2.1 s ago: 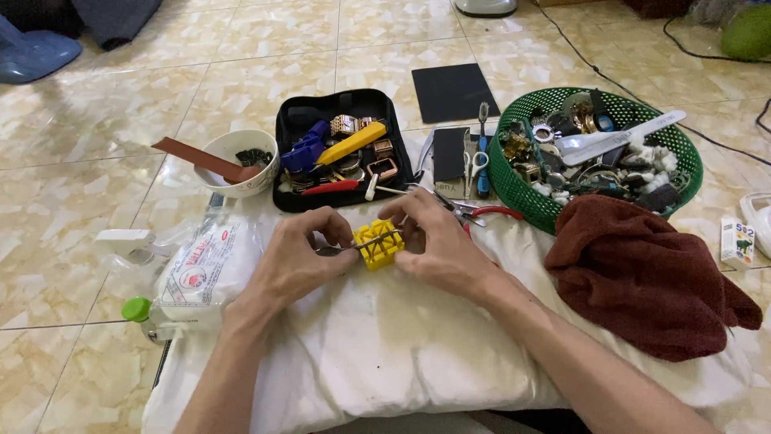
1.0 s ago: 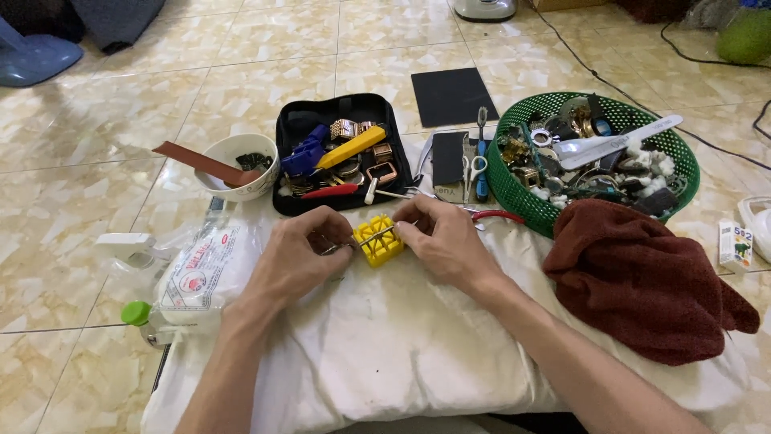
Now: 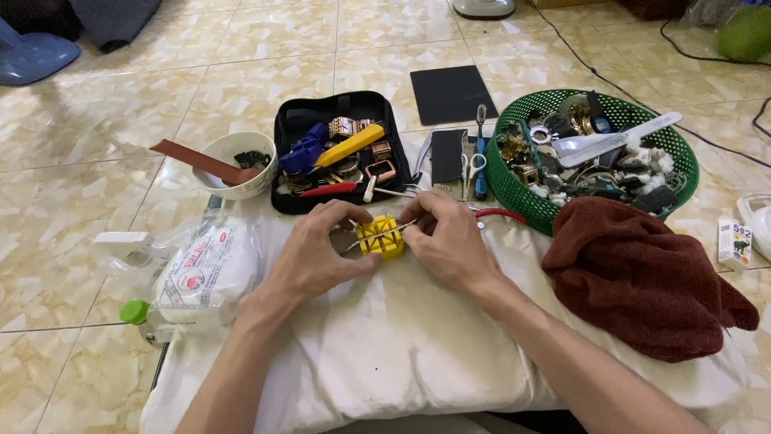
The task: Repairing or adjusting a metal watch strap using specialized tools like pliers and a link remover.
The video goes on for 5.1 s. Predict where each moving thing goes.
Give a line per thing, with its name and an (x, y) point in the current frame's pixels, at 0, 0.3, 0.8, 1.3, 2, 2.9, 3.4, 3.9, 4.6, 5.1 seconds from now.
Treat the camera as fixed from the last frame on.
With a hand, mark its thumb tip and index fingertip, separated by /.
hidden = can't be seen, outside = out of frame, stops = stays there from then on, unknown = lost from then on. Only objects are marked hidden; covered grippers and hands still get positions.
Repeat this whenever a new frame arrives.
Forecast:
left hand: (380, 261)/(369, 222) (383, 264)/(375, 221) (379, 262)/(370, 222) (378, 263)/(371, 223) (378, 262)/(370, 223) (337, 234)/(338, 212) (343, 228)/(345, 234) (378, 233)/(383, 229) (379, 231)/(370, 216) (378, 230)/(386, 213)
right hand: (413, 231)/(403, 225) (407, 230)/(403, 224) (409, 227)/(408, 225) (408, 230)/(403, 225) (403, 232)/(402, 228) (405, 231)/(404, 225) (419, 217)/(413, 212) (418, 211)/(407, 205) (411, 198)/(407, 195) (412, 228)/(409, 228)

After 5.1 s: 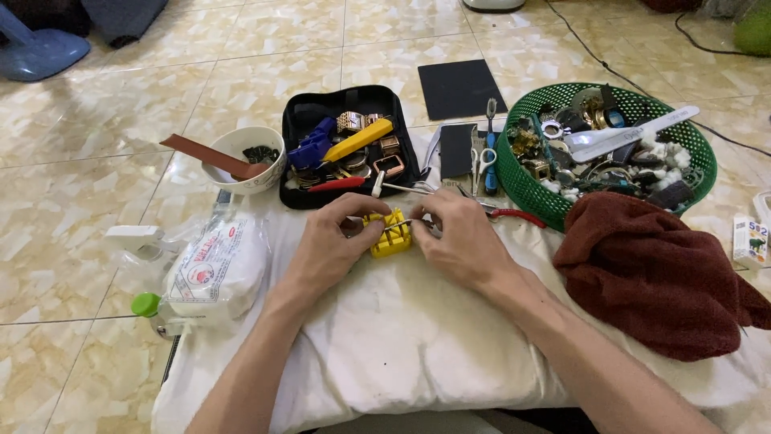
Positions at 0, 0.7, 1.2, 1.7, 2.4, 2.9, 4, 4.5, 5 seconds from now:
silver metal watch strap: (393, 225) (395, 224) (395, 223) (395, 224) (401, 224) (396, 224) hidden (410, 224) (411, 224)
thin metal pin punch: hidden hidden hidden hidden (422, 182) (408, 194) (397, 202) stops
left hand: (382, 227)/(390, 210) (386, 227)/(385, 218) (388, 227)/(385, 218) (388, 226)/(385, 218) (391, 225)/(388, 216) (390, 225)/(387, 217) (398, 221)/(399, 213) stops
right hand: (416, 225)/(413, 225) (411, 220)/(413, 223) (411, 216)/(412, 220) (407, 222)/(411, 224) (417, 193)/(402, 180) (405, 203)/(394, 188) (396, 210)/(388, 195) (428, 201)/(430, 190) (422, 194)/(425, 193)

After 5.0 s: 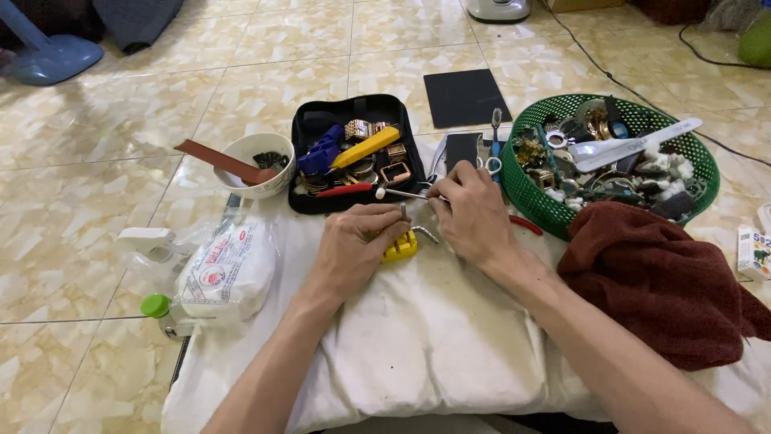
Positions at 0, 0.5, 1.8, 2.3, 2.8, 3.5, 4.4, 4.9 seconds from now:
small watchmaker's hammer: (412, 195) (413, 193) (445, 190) (440, 191) (442, 196) (448, 180) (439, 193) (438, 193)
right hand: (429, 200)/(431, 200) (434, 197)/(429, 196) (468, 189)/(458, 185) (464, 190)/(456, 188) (463, 196)/(456, 192) (472, 184)/(462, 179) (464, 198)/(455, 194) (467, 196)/(454, 194)

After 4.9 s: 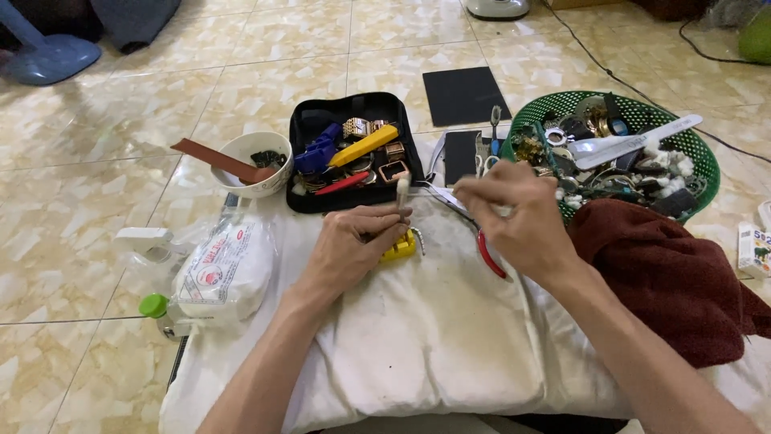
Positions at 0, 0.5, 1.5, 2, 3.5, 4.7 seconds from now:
yellow watch band holder block: (398, 244) (396, 241) (394, 242) (394, 239) (429, 211) hidden
silver metal watch strap: (416, 231) (414, 231) (413, 229) (411, 222) (355, 224) (341, 221)
small watchmaker's hammer: (436, 189) (438, 186) (439, 185) (436, 198) (474, 223) (474, 223)
left hand: (405, 229)/(409, 210) (404, 231)/(409, 213) (400, 224)/(408, 210) (400, 219)/(408, 209) (349, 189)/(350, 185) (324, 184)/(325, 182)
right hand: (465, 192)/(453, 191) (462, 190)/(457, 184) (462, 186)/(457, 182) (461, 199)/(453, 199) (436, 242)/(426, 188) (409, 231)/(407, 231)

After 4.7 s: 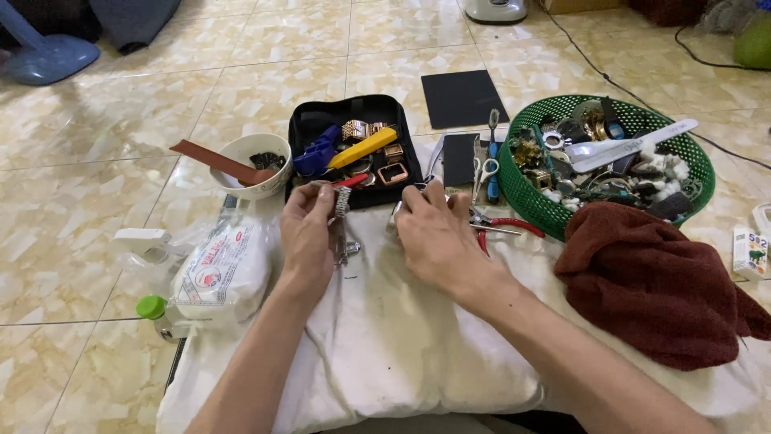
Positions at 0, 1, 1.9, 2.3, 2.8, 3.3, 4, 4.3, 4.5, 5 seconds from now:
yellow watch band holder block: hidden (441, 231) (401, 244) (400, 257) stops
silver metal watch strap: (341, 224) (335, 222) (352, 221) (367, 223) (378, 225) (378, 229) (371, 224) stops
left hand: (324, 187)/(325, 185) (315, 185)/(316, 186) (342, 186)/(342, 185) (370, 199)/(371, 197) (380, 207)/(375, 203) (377, 203)/(374, 206) (371, 199)/(374, 201) (370, 193)/(367, 205) stops
right hand: (409, 234)/(407, 234) (357, 259)/(363, 260) (389, 268)/(375, 219) (369, 218)/(374, 210) (388, 207)/(376, 211) (387, 211)/(378, 213) (385, 218)/(372, 208) (384, 218)/(374, 210) (387, 214)/(378, 208) (388, 211)/(377, 212)

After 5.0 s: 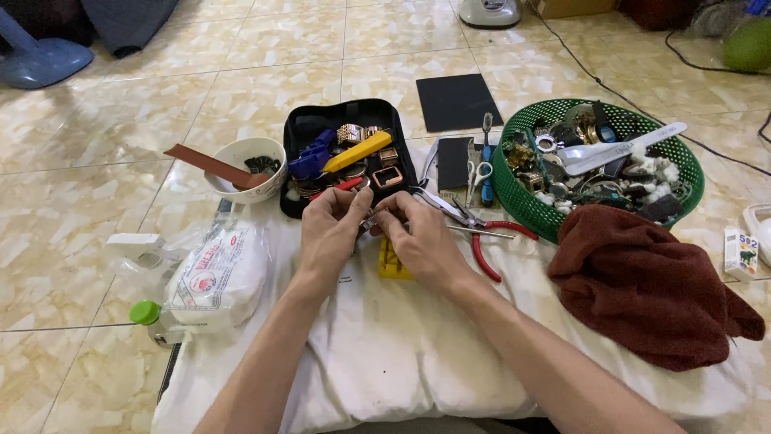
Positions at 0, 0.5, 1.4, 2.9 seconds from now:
silver metal watch strap: (365, 227) (360, 233) (359, 237) (353, 242)
left hand: (368, 195)/(366, 206) (367, 192)/(366, 200) (360, 191)/(367, 189) (356, 191)/(354, 187)

